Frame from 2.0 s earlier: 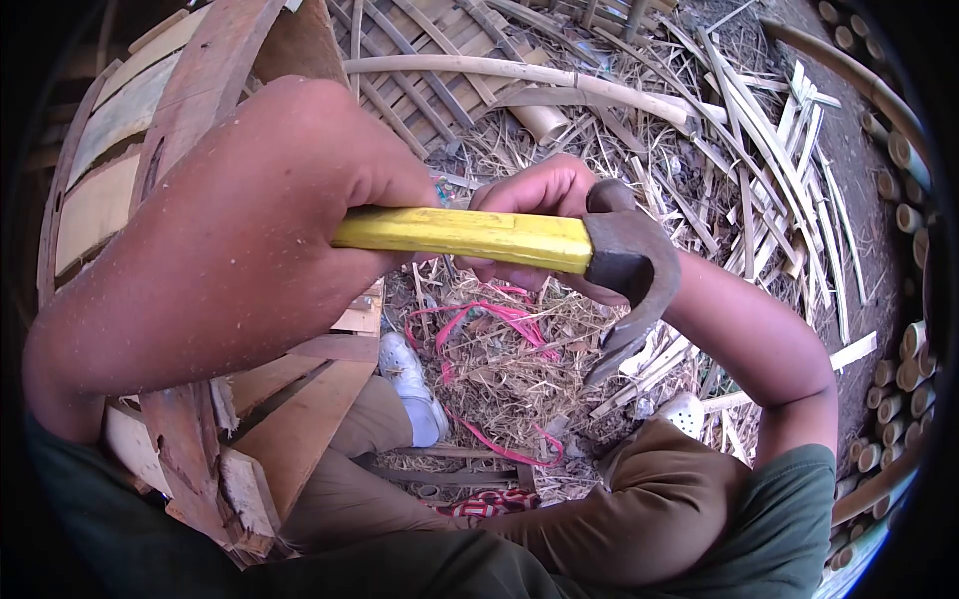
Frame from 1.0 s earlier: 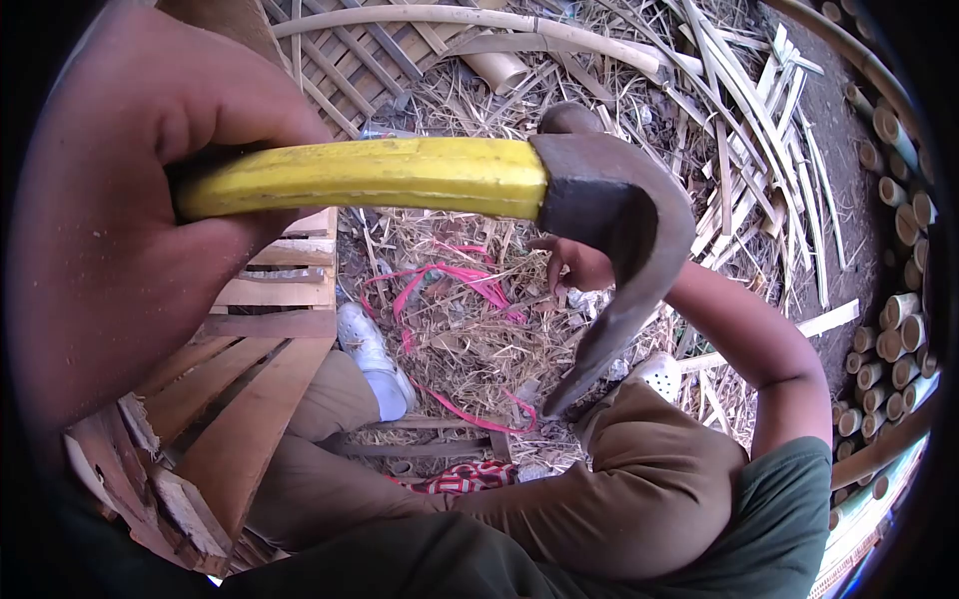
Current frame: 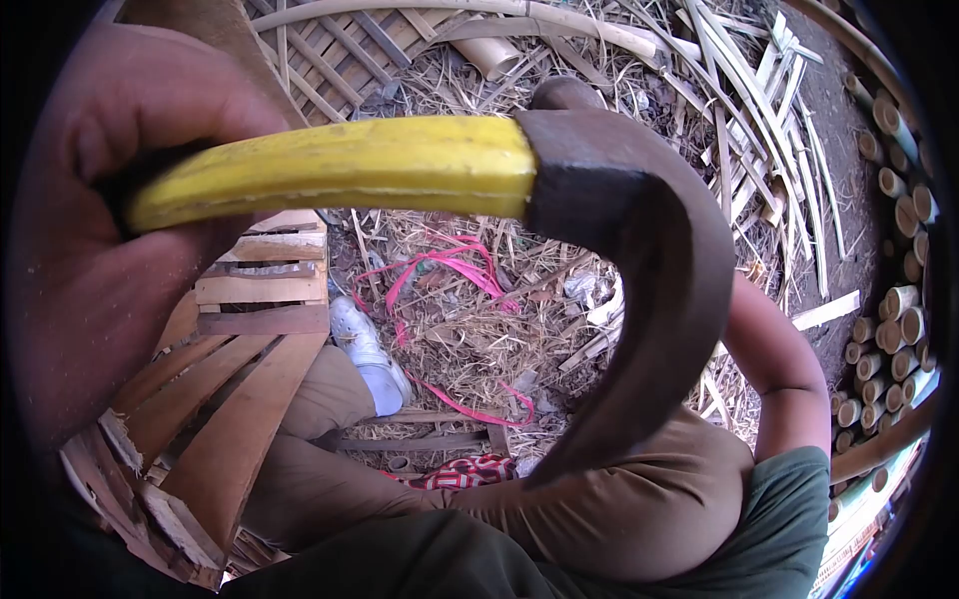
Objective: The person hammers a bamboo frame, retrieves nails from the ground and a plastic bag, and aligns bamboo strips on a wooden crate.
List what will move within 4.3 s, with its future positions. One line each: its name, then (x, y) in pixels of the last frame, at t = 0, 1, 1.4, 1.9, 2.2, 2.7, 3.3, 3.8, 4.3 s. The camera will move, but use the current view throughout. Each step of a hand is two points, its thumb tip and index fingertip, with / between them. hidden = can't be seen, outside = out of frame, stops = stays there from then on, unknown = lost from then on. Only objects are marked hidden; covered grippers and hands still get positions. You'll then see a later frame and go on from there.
claw hammer with yellow and black handle: (322, 165) (317, 169) (318, 160) (316, 164) (312, 163) (307, 159) (326, 170) (334, 175) (316, 183)
left hand: (249, 238)/(252, 193) (273, 262)/(255, 171) (236, 240)/(233, 156) (236, 247)/(236, 177) (239, 247)/(236, 180) (232, 240)/(236, 179) (241, 242)/(243, 191) (254, 229)/(263, 179) (253, 200)/(265, 150)
right hand: (586, 227)/(575, 235) (568, 281)/(557, 276) (575, 302)/(559, 292) (625, 244)/(609, 235) (657, 171)/(652, 166) (643, 127)/(636, 114) (575, 180)/(575, 181) (562, 218)/(547, 214) (485, 204)/(480, 179)

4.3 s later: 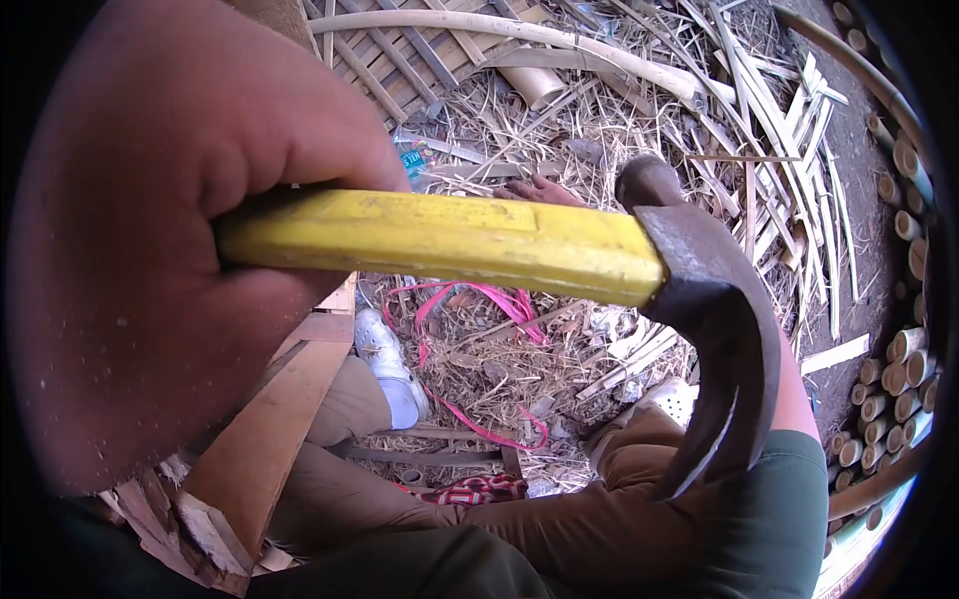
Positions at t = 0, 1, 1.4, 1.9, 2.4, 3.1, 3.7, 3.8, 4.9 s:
claw hammer with yellow and black handle: (427, 235) (430, 226) (432, 224) (443, 234) (440, 248) (447, 233) stops
left hand: (354, 239)/(377, 195) (333, 238)/(373, 206) (346, 235)/(380, 207) (358, 240)/(378, 211) (369, 251)/(385, 211) (323, 238)/(352, 199) (343, 253)/(386, 224) (355, 254)/(402, 225) (345, 254)/(381, 228)
right hand: (520, 232)/(517, 207) (532, 212)/(526, 189) (526, 209)/(517, 187) (528, 217)/(522, 193) (519, 196)/(520, 196) (560, 143)/(550, 156) (661, 118)/(654, 114) (681, 116)/(670, 106) (614, 182)/(602, 187)

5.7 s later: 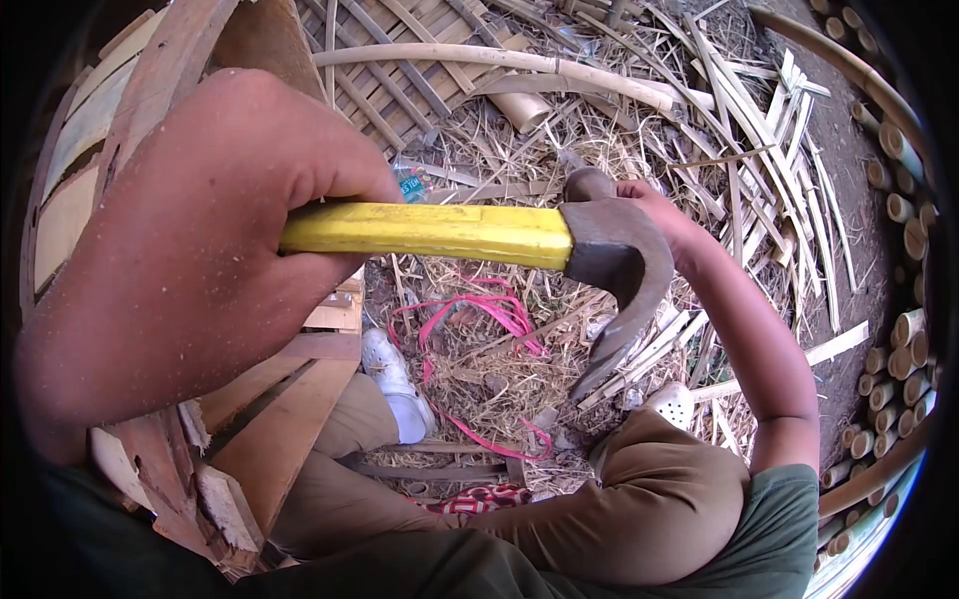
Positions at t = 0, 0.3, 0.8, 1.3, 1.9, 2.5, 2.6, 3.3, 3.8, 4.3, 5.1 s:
claw hammer with yellow and black handle: (423, 229) (422, 231) (422, 232) (420, 231) (442, 189) (461, 85) (454, 60) (499, 31) (478, 33) hidden hidden
slatted wooden crate: (232, 397) (232, 397) (232, 397) (232, 397) (232, 397) (232, 397) (232, 397) (137, 451) (149, 421) (159, 426) (363, 432)
left hand: (411, 254)/(431, 226) (351, 246)/(381, 222) (364, 241)/(391, 209) (344, 251)/(369, 222) (385, 224)/(384, 204) (433, 154)/(424, 111) (430, 135)/(422, 96) (460, 118)/(449, 67) (462, 140)/(435, 104) unknown
right hand: (586, 205)/(579, 215) (593, 179)/(579, 202) (594, 204)/(593, 209) (610, 194)/(600, 192) (686, 186)/(676, 195) outside outside (279, 554)/(363, 527) (221, 538)/(292, 525) (216, 564)/(302, 568) (679, 370)/(673, 406)

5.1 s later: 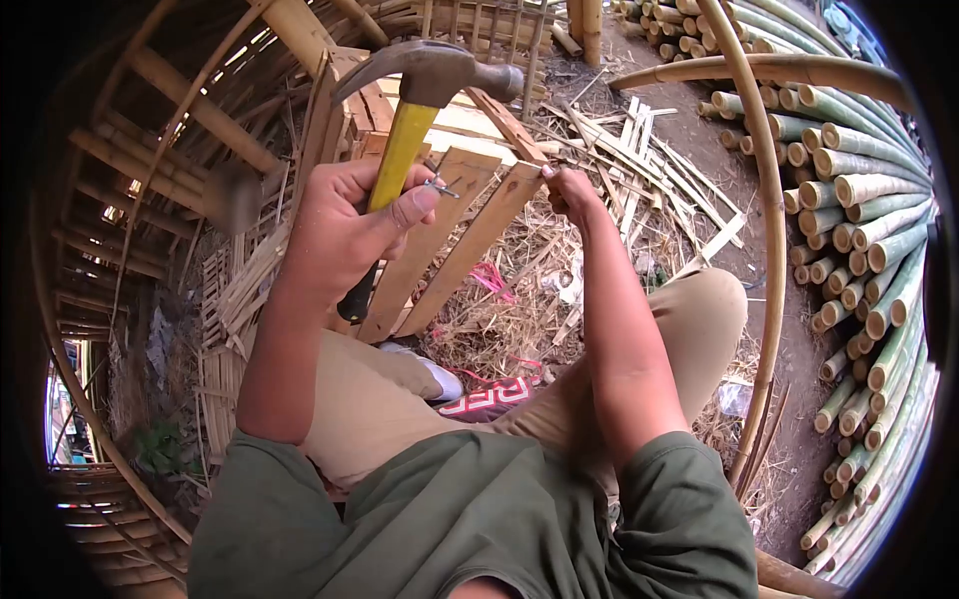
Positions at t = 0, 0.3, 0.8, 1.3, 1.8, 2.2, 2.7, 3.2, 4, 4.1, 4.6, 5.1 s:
claw hammer with yellow and black handle: (397, 162) (345, 240) (355, 252) (359, 250) (347, 267) (368, 264) (370, 265) (369, 265) (366, 265) (366, 265) (373, 268) (379, 278)
slatted wooden crate: (427, 217) (447, 197) (458, 211) (472, 217) stops
bunch of small nails: (442, 189) (375, 252) (379, 260) (384, 258) (374, 272) (393, 273) (393, 272) (393, 273) (391, 271) (391, 272) (402, 278) hidden
left hand: (433, 191)/(433, 185) (373, 253)/(376, 251) (373, 265)/(377, 265) (382, 262)/(385, 270) (369, 276)/(376, 282) (389, 276)/(393, 282) (390, 275)/(396, 282) (388, 276)/(394, 281) (386, 277)/(392, 280) (386, 277)/(392, 280) (388, 278)/(393, 283) (391, 288)/(392, 282)
right hand: (541, 166)/(549, 182) (583, 212)/(588, 219) (603, 269)/(603, 275) (684, 211)/(674, 198) (473, 210)/(453, 220) (464, 210)/(452, 214) (460, 191)/(447, 184) (434, 209)/(432, 196) (442, 202)/(437, 197) (443, 189)/(434, 185) (410, 270)/(394, 283) (408, 261)/(388, 278)

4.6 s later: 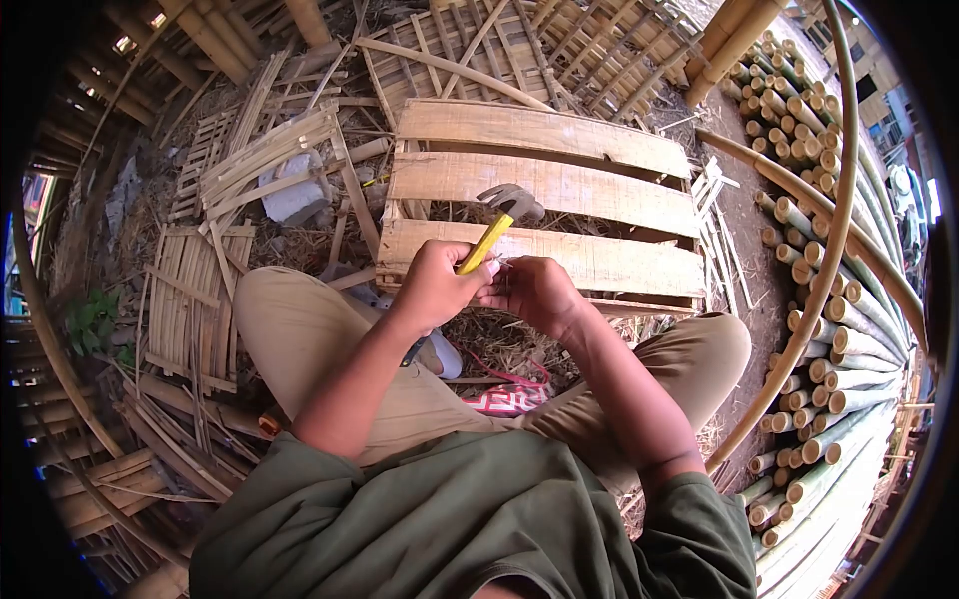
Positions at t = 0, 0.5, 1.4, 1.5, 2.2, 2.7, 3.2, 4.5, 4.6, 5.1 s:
claw hammer with yellow and black handle: (482, 247) (493, 267) (491, 269) (491, 269) (466, 230) (496, 230) (479, 233) stops
bunch of small nails: (502, 267) hidden hidden hidden (535, 263) (557, 243) (551, 248) (586, 252) (587, 253) (595, 262)
translucent plastic bag: hidden hidden hidden hidden hidden hidden hidden (336, 289) (335, 288) (323, 242)
left hand: (493, 264)/(491, 269) (497, 281)/(496, 272) (497, 285)/(503, 265) (495, 286)/(502, 266) (468, 239)/(462, 231) (482, 240)/(490, 230) (430, 213)/(430, 191) (374, 325)/(368, 320) (371, 321)/(366, 316) (311, 210)/(303, 218)
right hand: (510, 259)/(485, 266) (515, 250)/(480, 257) (518, 247)/(481, 252) (516, 248)/(481, 253) (540, 235)/(519, 245) (568, 213)/(551, 220) (560, 218)/(540, 226) (594, 227)/(576, 234) (597, 228)/(579, 235) (602, 233)/(583, 241)

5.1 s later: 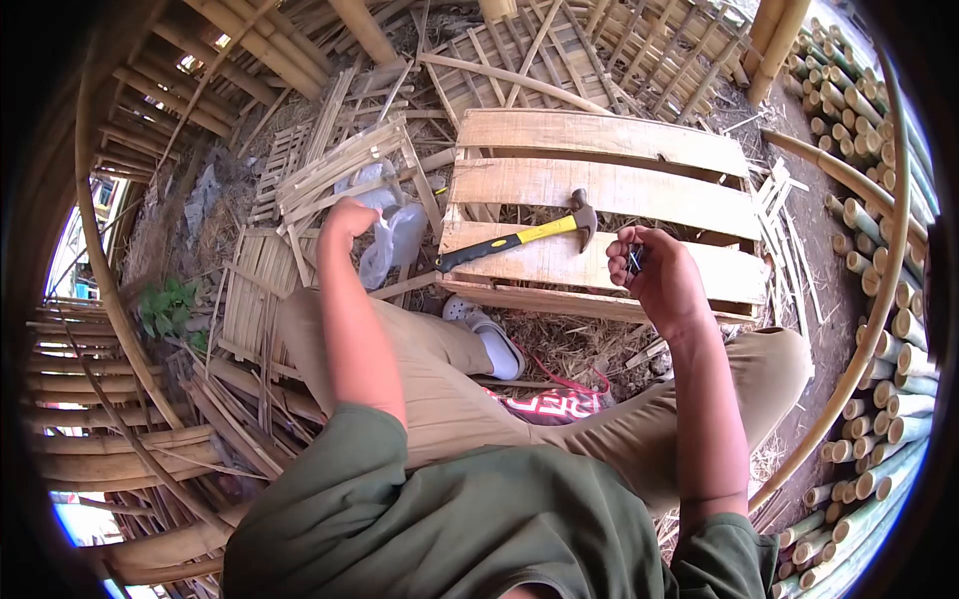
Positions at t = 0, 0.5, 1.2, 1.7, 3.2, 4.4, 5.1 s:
translucent plastic bag: (390, 243) (542, 184) (560, 267) (571, 280) (563, 336) hidden (438, 310)
left hand: (378, 214)/(371, 221) (564, 310)/(577, 285) (581, 363)/(592, 351) (583, 364)/(599, 354) (561, 383)/(572, 379) (355, 209)/(356, 204) (375, 207)/(375, 203)
right hand: (642, 229)/(623, 237) (640, 227)/(609, 257) (586, 286)/(563, 266) (620, 231)/(611, 216) (592, 351)/(597, 329) (398, 300)/(402, 304) (410, 195)/(426, 199)

